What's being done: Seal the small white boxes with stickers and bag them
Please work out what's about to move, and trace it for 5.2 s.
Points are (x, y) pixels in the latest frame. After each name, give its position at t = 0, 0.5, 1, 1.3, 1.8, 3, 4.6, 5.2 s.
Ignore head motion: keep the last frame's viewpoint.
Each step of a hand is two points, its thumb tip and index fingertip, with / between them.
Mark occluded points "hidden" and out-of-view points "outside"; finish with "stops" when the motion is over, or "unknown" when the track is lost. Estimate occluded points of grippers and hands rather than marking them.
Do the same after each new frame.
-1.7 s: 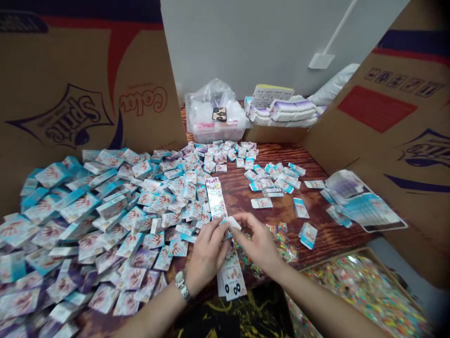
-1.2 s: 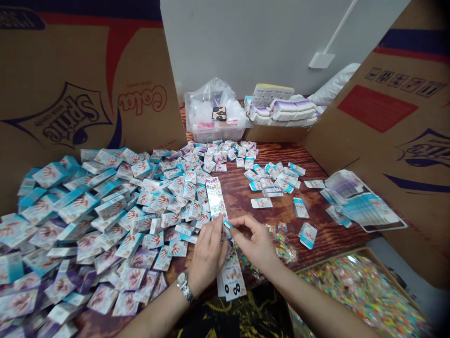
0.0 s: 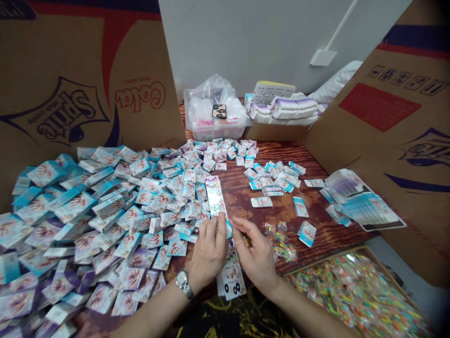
small white and blue box: (262, 202) (262, 202) (262, 202) (262, 202) (262, 202) (262, 202) hidden (239, 232)
long nail sticker strip: (223, 238) (223, 238) (223, 238) (223, 238) (221, 241) (284, 208) (280, 217) hidden
left hand: (221, 237)/(224, 216) (222, 237)/(222, 214) (184, 193)/(175, 169) (222, 245)/(225, 232) (218, 223)/(227, 234) (265, 215)/(265, 214) unknown
right hand: (235, 232)/(233, 221) (232, 239)/(227, 220) (224, 236)/(213, 213) (223, 225)/(216, 221) (238, 246)/(224, 243) (285, 213)/(280, 209) (277, 219)/(274, 218) (254, 241)/(247, 243)

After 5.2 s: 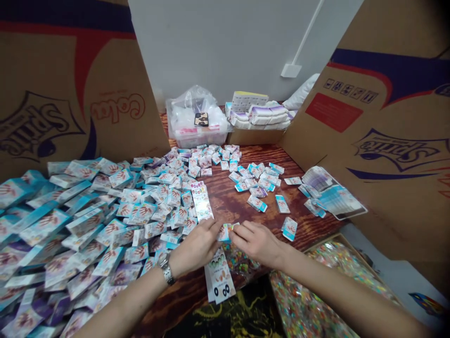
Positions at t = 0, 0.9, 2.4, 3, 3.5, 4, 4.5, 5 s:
long nail sticker strip: (212, 241) (212, 241) (212, 241) (212, 241) (210, 241) (205, 249) (211, 234) (212, 240)
left hand: (217, 240)/(228, 226) (212, 239)/(217, 220) (211, 239)/(213, 217) (181, 216)/(177, 194) (194, 234)/(196, 216) (201, 227)/(213, 230) (217, 246)/(219, 247) (211, 235)/(220, 232)
right hand: (238, 239)/(231, 242) (228, 235)/(225, 229) (222, 235)/(212, 227) (210, 233)/(202, 212) (208, 235)/(203, 224) (225, 269)/(208, 273) (224, 226)/(214, 220) (218, 242)/(211, 236)

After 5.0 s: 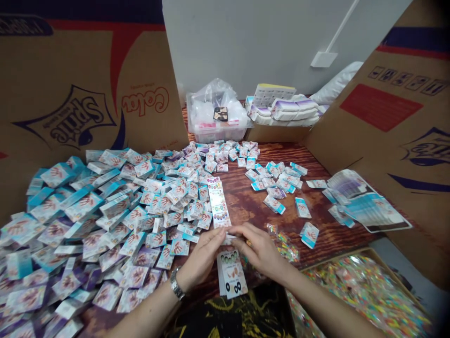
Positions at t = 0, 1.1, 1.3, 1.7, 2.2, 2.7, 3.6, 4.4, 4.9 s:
small white and blue box: (274, 205) (274, 205) (274, 205) (274, 205) (266, 208) (256, 205) (231, 233) (226, 240) (229, 238)
long nail sticker strip: (229, 238) (251, 242) (251, 242) (280, 224) (296, 222) (277, 231) (259, 216) (240, 229) hidden
left hand: (229, 232)/(237, 230) (242, 250)/(251, 225) (243, 251)/(252, 227) (260, 225)/(270, 211) (265, 214)/(266, 213) (252, 209)/(255, 208) (228, 230)/(234, 227) (223, 227)/(230, 233) (226, 228)/(233, 230)
right hand: (235, 240)/(228, 233) (257, 243)/(253, 230) (256, 243)/(251, 230) (286, 230)/(281, 225) (299, 224)/(295, 224) (276, 225)/(270, 227) (264, 216)/(261, 217) (248, 242)/(238, 244) (241, 229)/(238, 224)

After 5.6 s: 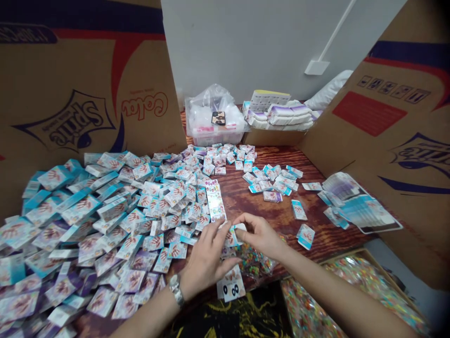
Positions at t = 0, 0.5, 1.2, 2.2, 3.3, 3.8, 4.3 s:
long nail sticker strip: (221, 239) (221, 239) (221, 239) (221, 239) (222, 239) (223, 244) (232, 232)
left hand: (233, 250)/(232, 224) (231, 244)/(234, 230) (224, 243)/(230, 223) (220, 240)/(219, 213) (201, 226)/(201, 207) (218, 231)/(230, 237) (235, 251)/(238, 246)
right hand: (235, 232)/(232, 228) (240, 235)/(239, 226) (233, 228)/(230, 225) (235, 243)/(228, 231) (219, 232)/(213, 221) (240, 264)/(225, 263) (243, 219)/(235, 217)

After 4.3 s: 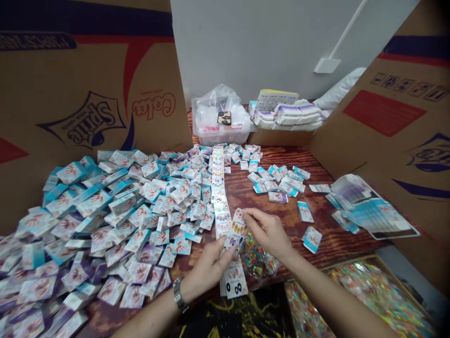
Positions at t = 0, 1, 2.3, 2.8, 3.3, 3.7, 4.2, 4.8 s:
small white and blue box: (253, 166) (253, 166) (253, 166) (253, 166) (255, 169) (257, 172) (232, 209) (229, 232)
long nail sticker strip: (236, 231) (246, 225) hidden hidden (300, 197) (293, 239) (288, 239) (250, 225)
long nail sticker strip: (221, 202) (220, 198) (224, 227) stops
bunch of small flat boxes: (275, 180) (275, 180) (279, 178) (270, 201) (264, 209) stops
left hand: (238, 250)/(242, 245) (232, 208)/(226, 195) (275, 188)/(271, 176) (269, 207)/(266, 201) unknown
right hand: (247, 218)/(239, 216) (255, 227)/(250, 227) (282, 167)/(279, 169) (270, 190)/(268, 193) (300, 201)/(296, 200) (297, 238)/(293, 238) (290, 238)/(291, 239) (258, 231)/(252, 231)

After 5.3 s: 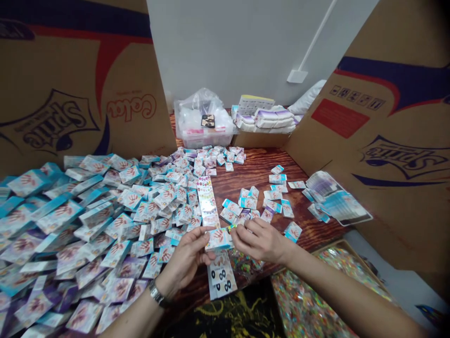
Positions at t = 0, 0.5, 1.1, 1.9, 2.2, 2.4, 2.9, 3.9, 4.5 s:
small white and blue box: (219, 239) (218, 237) (218, 235) (223, 234) (219, 232) (220, 232) (217, 229) hidden hidden
left hand: (214, 236)/(215, 230) (215, 238)/(214, 229) (214, 245)/(220, 226) (218, 245)/(225, 228) (213, 244)/(222, 227) (213, 244)/(217, 221) (214, 240)/(214, 216) (202, 238)/(205, 227) (209, 230)/(219, 235)
right hand: (239, 239)/(233, 240) (235, 230)/(231, 227) (229, 235)/(225, 232) (228, 233)/(226, 221) (227, 231)/(222, 228) (225, 230)/(223, 227) (227, 241)/(220, 225) (212, 219)/(206, 215) (228, 234)/(216, 233)

